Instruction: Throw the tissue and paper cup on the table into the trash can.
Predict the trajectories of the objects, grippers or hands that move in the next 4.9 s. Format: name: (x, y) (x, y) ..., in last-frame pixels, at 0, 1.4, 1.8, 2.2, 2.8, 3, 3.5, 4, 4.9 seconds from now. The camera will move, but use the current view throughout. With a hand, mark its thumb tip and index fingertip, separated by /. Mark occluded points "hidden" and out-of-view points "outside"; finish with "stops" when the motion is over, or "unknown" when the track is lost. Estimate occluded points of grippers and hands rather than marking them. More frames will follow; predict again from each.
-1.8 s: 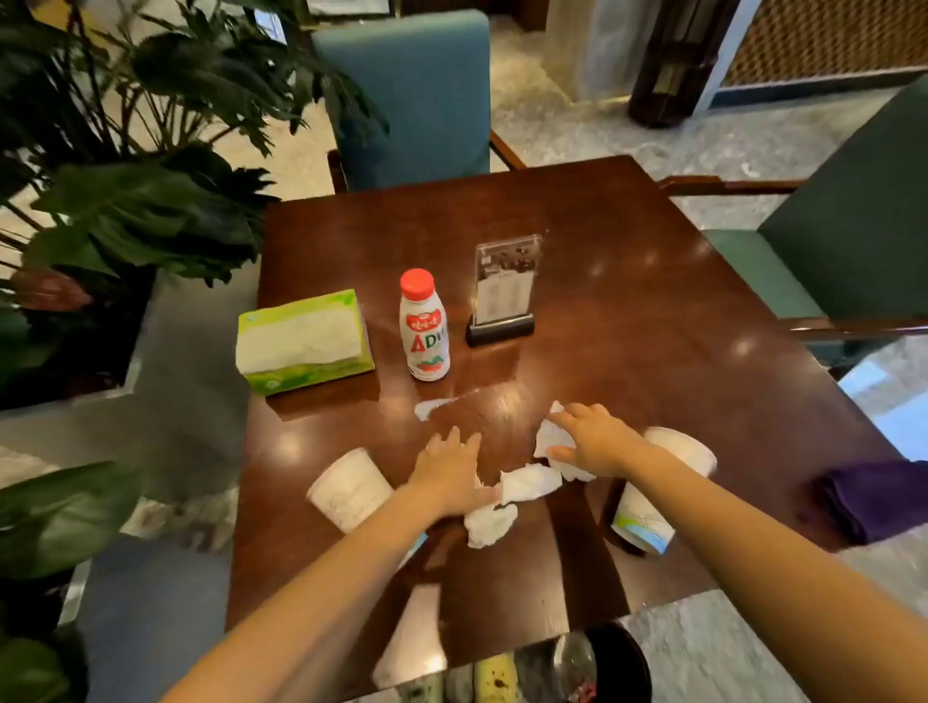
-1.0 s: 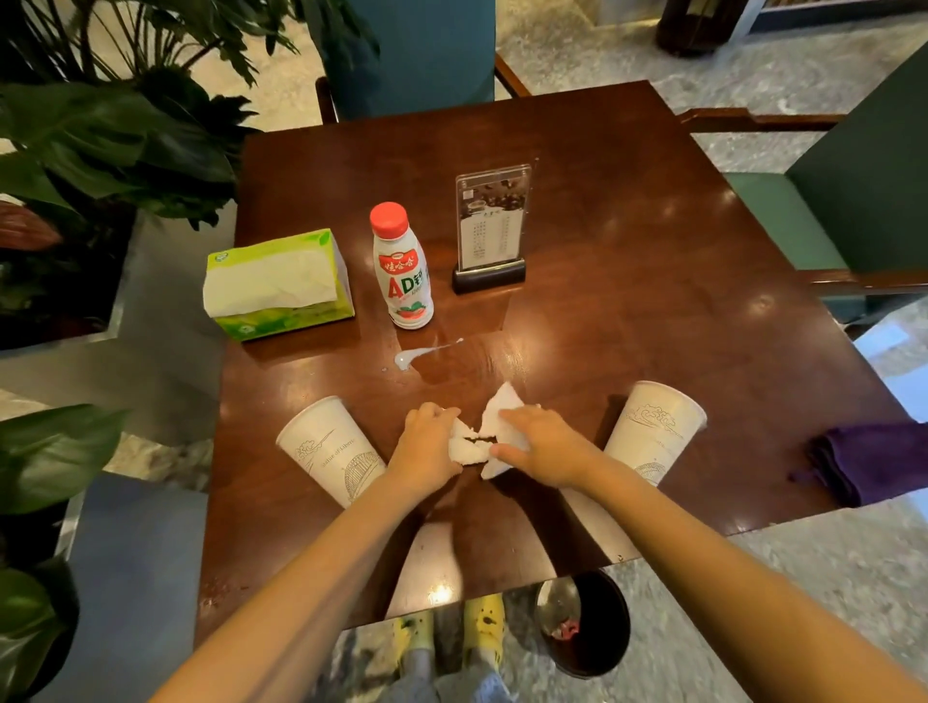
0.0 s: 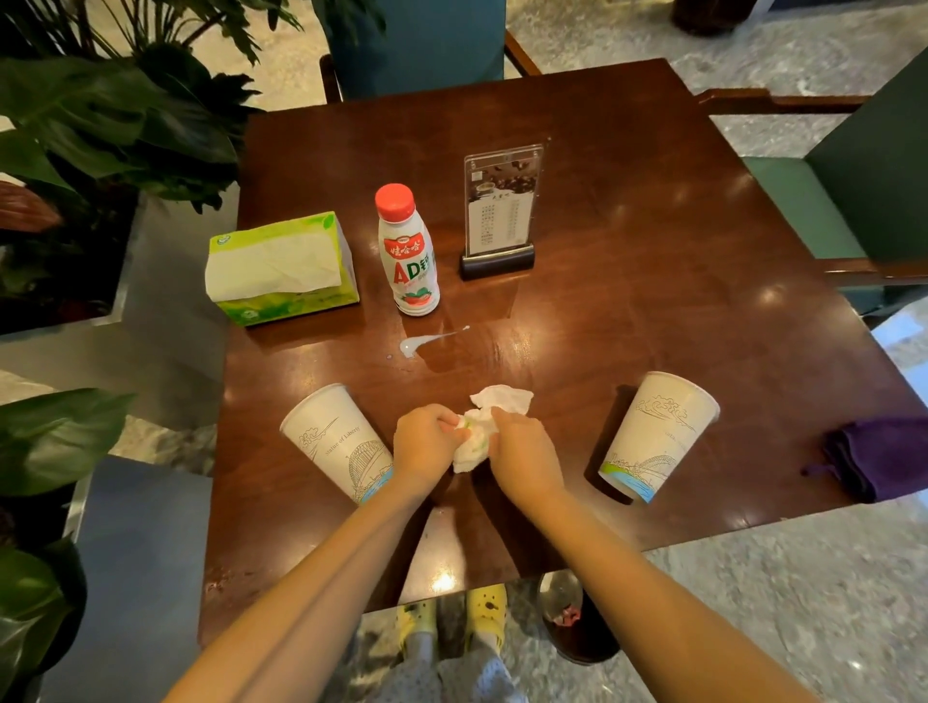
crumpled white tissues: (483, 426) (466, 415) (507, 403) (632, 422) outside outside outside outside (672, 659)
white paper cup with blue base: (339, 442) (382, 415) (462, 397) (569, 407) (792, 526) (822, 562) (833, 642) outside (621, 628)
white paper cup with blue base: (657, 435) (657, 435) (657, 435) (657, 435) (672, 438) (659, 437) (692, 453) (723, 653) (581, 599)
left hand: (466, 430)/(460, 423) (405, 410)/(375, 395) (477, 393)/(454, 355) (550, 393)/(564, 359) (757, 490)/(749, 448) (699, 465)/(675, 417) (727, 498)/(695, 451) outside/(728, 644) (604, 611)/(572, 596)
right hand: (499, 433)/(492, 418) (484, 405)/(477, 394) (506, 384)/(499, 383) (544, 405)/(592, 371) (794, 531)/(814, 484) (825, 566)/(848, 526) (835, 640)/(850, 615) outside (615, 633)/(660, 647)

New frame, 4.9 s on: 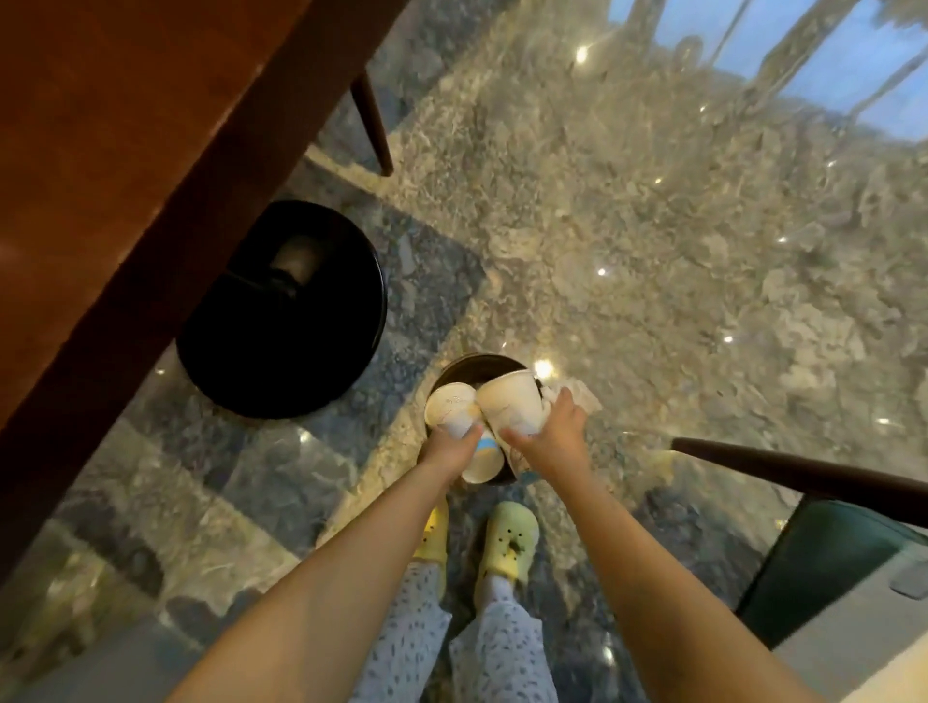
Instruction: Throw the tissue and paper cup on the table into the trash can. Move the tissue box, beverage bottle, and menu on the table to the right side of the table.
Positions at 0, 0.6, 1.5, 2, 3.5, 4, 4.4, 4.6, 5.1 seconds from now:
crumpled white tissues: (570, 396) (490, 411) (467, 490) (467, 490) hidden hidden hidden hidden hidden
white paper cup with blue base: (460, 425) (464, 408) (442, 529) hidden hidden hidden hidden hidden hidden
left hand: (480, 415)/(454, 429) (470, 420)/(462, 415) (539, 199)/(496, 191) unknown
right hand: (503, 427)/(566, 389) (507, 415)/(521, 402) (645, 104)/(682, 111) unknown

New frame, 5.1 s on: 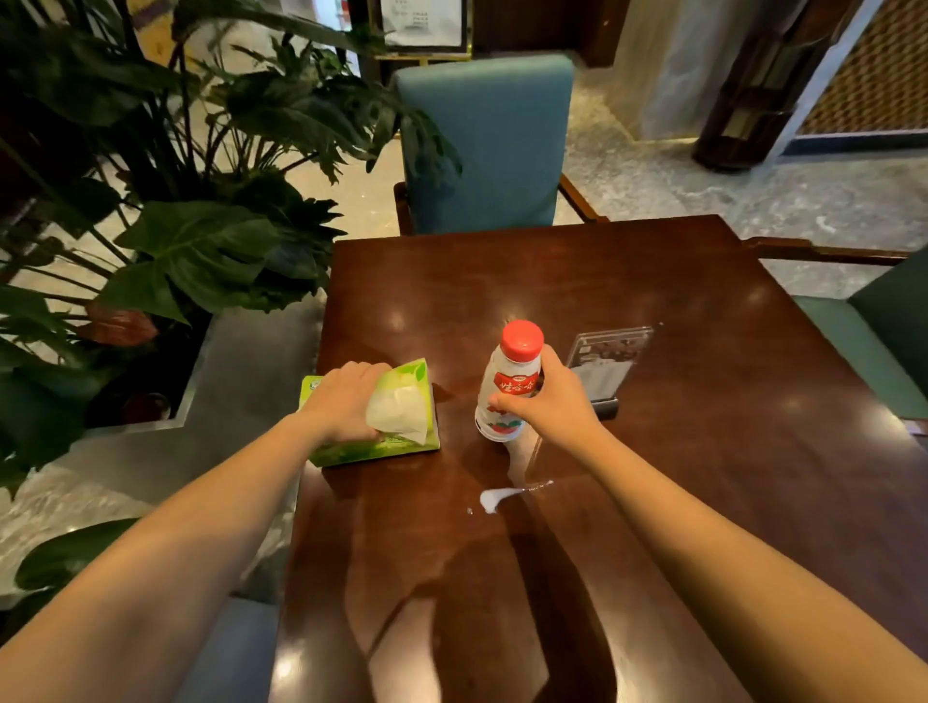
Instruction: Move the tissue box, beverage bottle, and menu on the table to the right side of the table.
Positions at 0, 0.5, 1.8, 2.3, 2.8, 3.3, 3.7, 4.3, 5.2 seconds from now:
green tissue box: (371, 413) (463, 440) (810, 372) (830, 374) stops
white beverage bottle with red cap: (509, 383) (635, 435) outside outside stops
clear acrylic menu stand: (603, 371) (603, 371) (603, 371) (603, 371) (603, 371) (603, 371) (595, 380) (762, 369) outside
left hand: (389, 438)/(392, 368) (483, 471)/(499, 390) (846, 393)/(828, 340) (860, 405)/(845, 343) (774, 434)/(751, 393) (588, 392)/(562, 326) (581, 404)/(569, 384) (728, 384)/(722, 377) outside
right hand: (489, 397)/(509, 351) (621, 462)/(640, 404) outside outside (835, 439)/(873, 433) (612, 359)/(607, 301) (606, 343)/(586, 332) (793, 322)/(779, 313) outside

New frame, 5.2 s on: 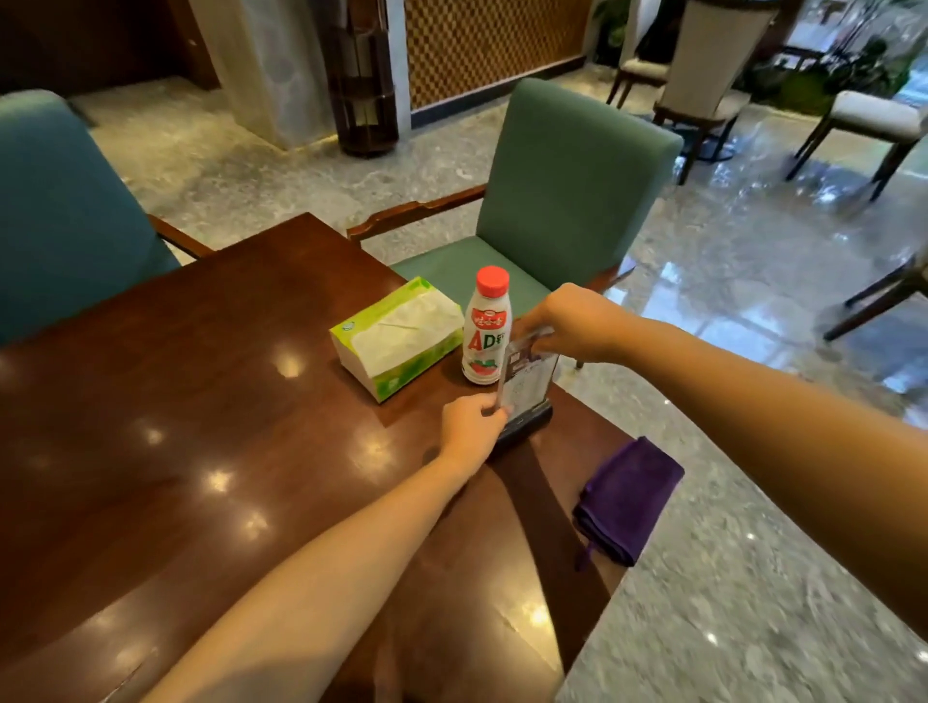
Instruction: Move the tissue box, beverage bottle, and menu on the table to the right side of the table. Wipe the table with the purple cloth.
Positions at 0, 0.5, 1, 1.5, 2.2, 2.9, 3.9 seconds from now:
clear acrylic menu stand: (525, 388) (535, 375) stops
purple cloth: (629, 499) (629, 499) (629, 499) (631, 498) (558, 474) outside outside
left hand: (510, 402)/(509, 395) (525, 392)/(519, 385) (513, 431)/(499, 406) (610, 502)/(602, 465) (520, 485)/(522, 476) outside outside
right hand: (533, 344)/(514, 337) (545, 334)/(527, 331) (603, 326)/(591, 295) (654, 465)/(656, 450) (576, 425)/(574, 418) (247, 623)/(191, 625) outside

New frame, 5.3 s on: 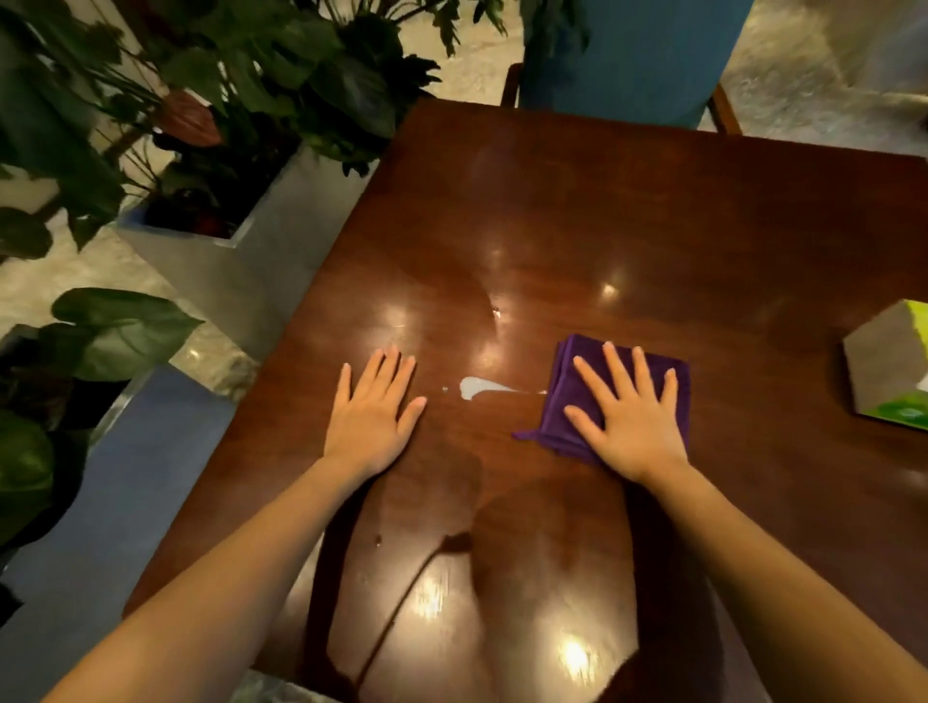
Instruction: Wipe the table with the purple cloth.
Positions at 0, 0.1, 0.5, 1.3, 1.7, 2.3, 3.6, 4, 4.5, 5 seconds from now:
purple cloth: (615, 400) (611, 387) (550, 490) (537, 426) (520, 319) (399, 299) (433, 533) (345, 534) (355, 350) (239, 547)
left hand: (420, 397)/(407, 356) (419, 396)/(408, 354) (418, 396)/(408, 354) (387, 386)/(377, 340) (383, 381)/(369, 345) (327, 457)/(311, 413) (307, 535)/(300, 481) (245, 557)/(241, 499) (245, 559)/(245, 502) (159, 535)/(167, 483)
right hand: (571, 408)/(580, 355) (567, 389)/(578, 341) (499, 507)/(511, 447) (487, 428)/(509, 377) (474, 312)/(499, 274) (354, 306)/(365, 267) (378, 552)/(399, 485) (287, 554)/(308, 487) (307, 354)/(331, 313) (167, 568)/(198, 492)

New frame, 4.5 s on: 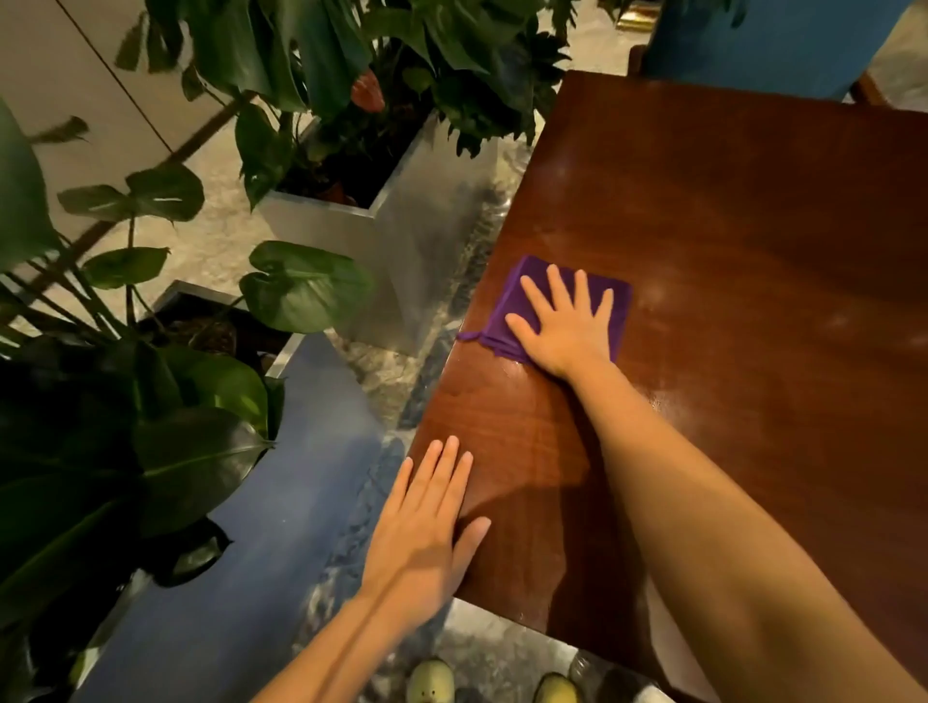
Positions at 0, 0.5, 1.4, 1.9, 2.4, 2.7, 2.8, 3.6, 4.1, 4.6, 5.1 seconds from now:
purple cloth: (555, 315) (470, 501) (390, 612) (723, 516) (739, 585) (724, 584) (716, 601) (756, 438) outside (630, 536) (723, 413)
left hand: (485, 512)/(461, 458) (415, 478)/(407, 429) (366, 589)/(370, 572) (637, 462)/(637, 447) (682, 527)/(685, 506) (633, 478)/(635, 424) (641, 477)/(634, 417) (641, 470)/(626, 417) (650, 474)/(634, 415) (572, 433)/(561, 381) (557, 387)/(542, 338)
right hand: (510, 315)/(526, 277) (410, 514)/(421, 443) (462, 629)/(446, 606) (820, 542)/(817, 509) (834, 599)/(830, 574) (696, 605)/(673, 533) (687, 629)/(663, 557) (731, 462)/(717, 417) (904, 543)/(907, 503) (586, 538)/(612, 502) (684, 420)/(692, 388)

